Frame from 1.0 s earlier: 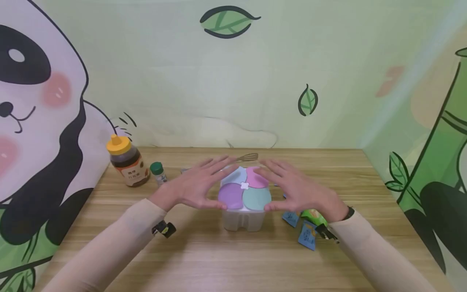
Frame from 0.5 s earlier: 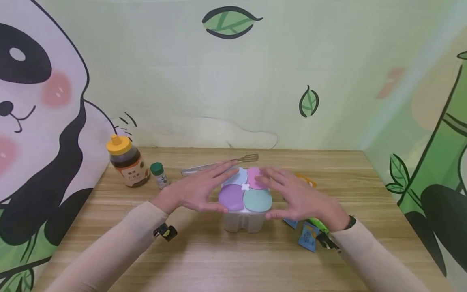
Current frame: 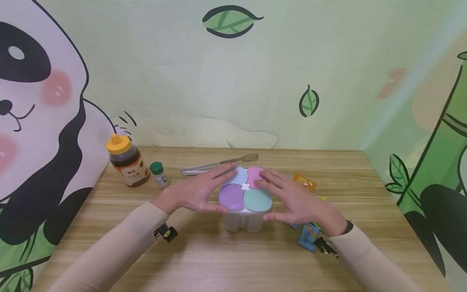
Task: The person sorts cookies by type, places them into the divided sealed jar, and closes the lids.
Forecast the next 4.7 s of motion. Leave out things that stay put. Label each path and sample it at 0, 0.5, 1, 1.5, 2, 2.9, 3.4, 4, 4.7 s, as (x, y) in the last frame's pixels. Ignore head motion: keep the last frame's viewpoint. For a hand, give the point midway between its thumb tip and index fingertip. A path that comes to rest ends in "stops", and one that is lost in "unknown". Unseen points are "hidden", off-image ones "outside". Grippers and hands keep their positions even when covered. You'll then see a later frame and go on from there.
right hand: (254, 196) (254, 195) (254, 195) (255, 194) (259, 190) (252, 191) (247, 191) (253, 189) (259, 186)

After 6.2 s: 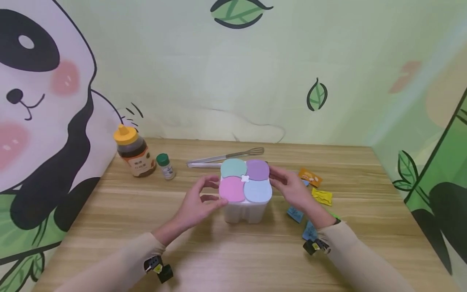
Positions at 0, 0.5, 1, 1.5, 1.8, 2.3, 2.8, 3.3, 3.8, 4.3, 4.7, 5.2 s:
left hand: (223, 184) (225, 176) (225, 175) (241, 180) (250, 184) (255, 187) (255, 187) (253, 177) (249, 177) (247, 179) stops
right hand: (263, 171) (258, 186) (258, 186) (266, 187) (273, 185) (279, 184) (284, 182) (286, 180) (286, 178) (288, 179) stops

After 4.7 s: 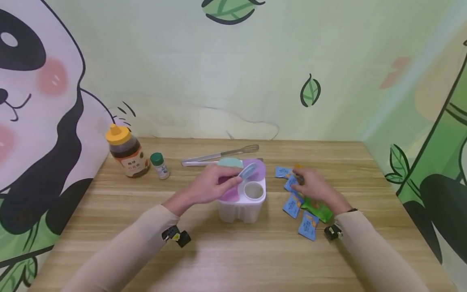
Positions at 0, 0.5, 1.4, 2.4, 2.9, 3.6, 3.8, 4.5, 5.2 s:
blue cookie packet: (293, 185) (293, 185) (295, 183) (286, 178) (283, 177) (276, 176) (273, 177) (259, 180) (254, 187)
right hand: (284, 176) (284, 177) (288, 173) (284, 171) (282, 171) (277, 172) (275, 173) (262, 176) (254, 182)

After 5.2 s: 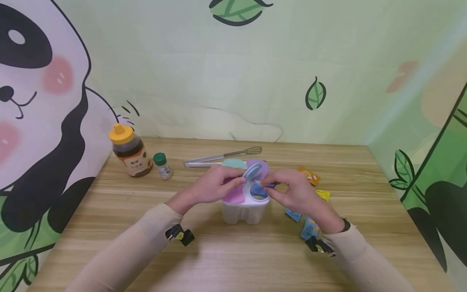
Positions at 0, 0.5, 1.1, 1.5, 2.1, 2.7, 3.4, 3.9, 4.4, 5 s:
right hand: (258, 184) (258, 187) (259, 183) (265, 176) (278, 166) (281, 169) (281, 173) (280, 176) (280, 175) (279, 170)

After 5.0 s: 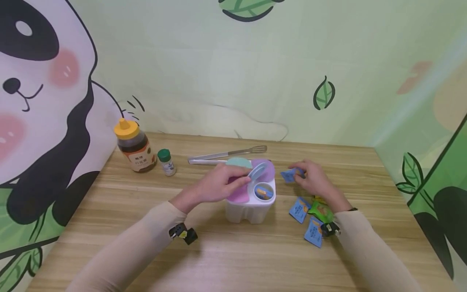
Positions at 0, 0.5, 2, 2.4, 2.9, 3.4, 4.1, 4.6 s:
blue cookie packet: (292, 174) (292, 175) (280, 180) (276, 184) (269, 187) (264, 188) (263, 190) hidden
right hand: (284, 170) (285, 167) (280, 179) (277, 183) (271, 185) (267, 186) (264, 188) (260, 189)

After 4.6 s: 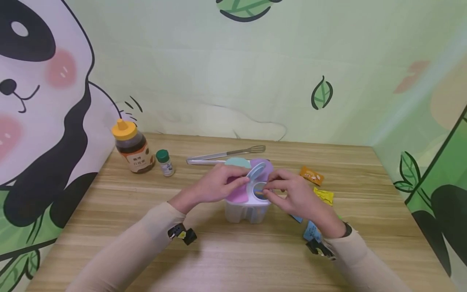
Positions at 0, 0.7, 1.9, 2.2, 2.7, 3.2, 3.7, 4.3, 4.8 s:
right hand: (259, 189) (255, 192) (273, 181) (276, 183) (279, 187) (283, 192) (285, 195) (285, 198) (285, 203)

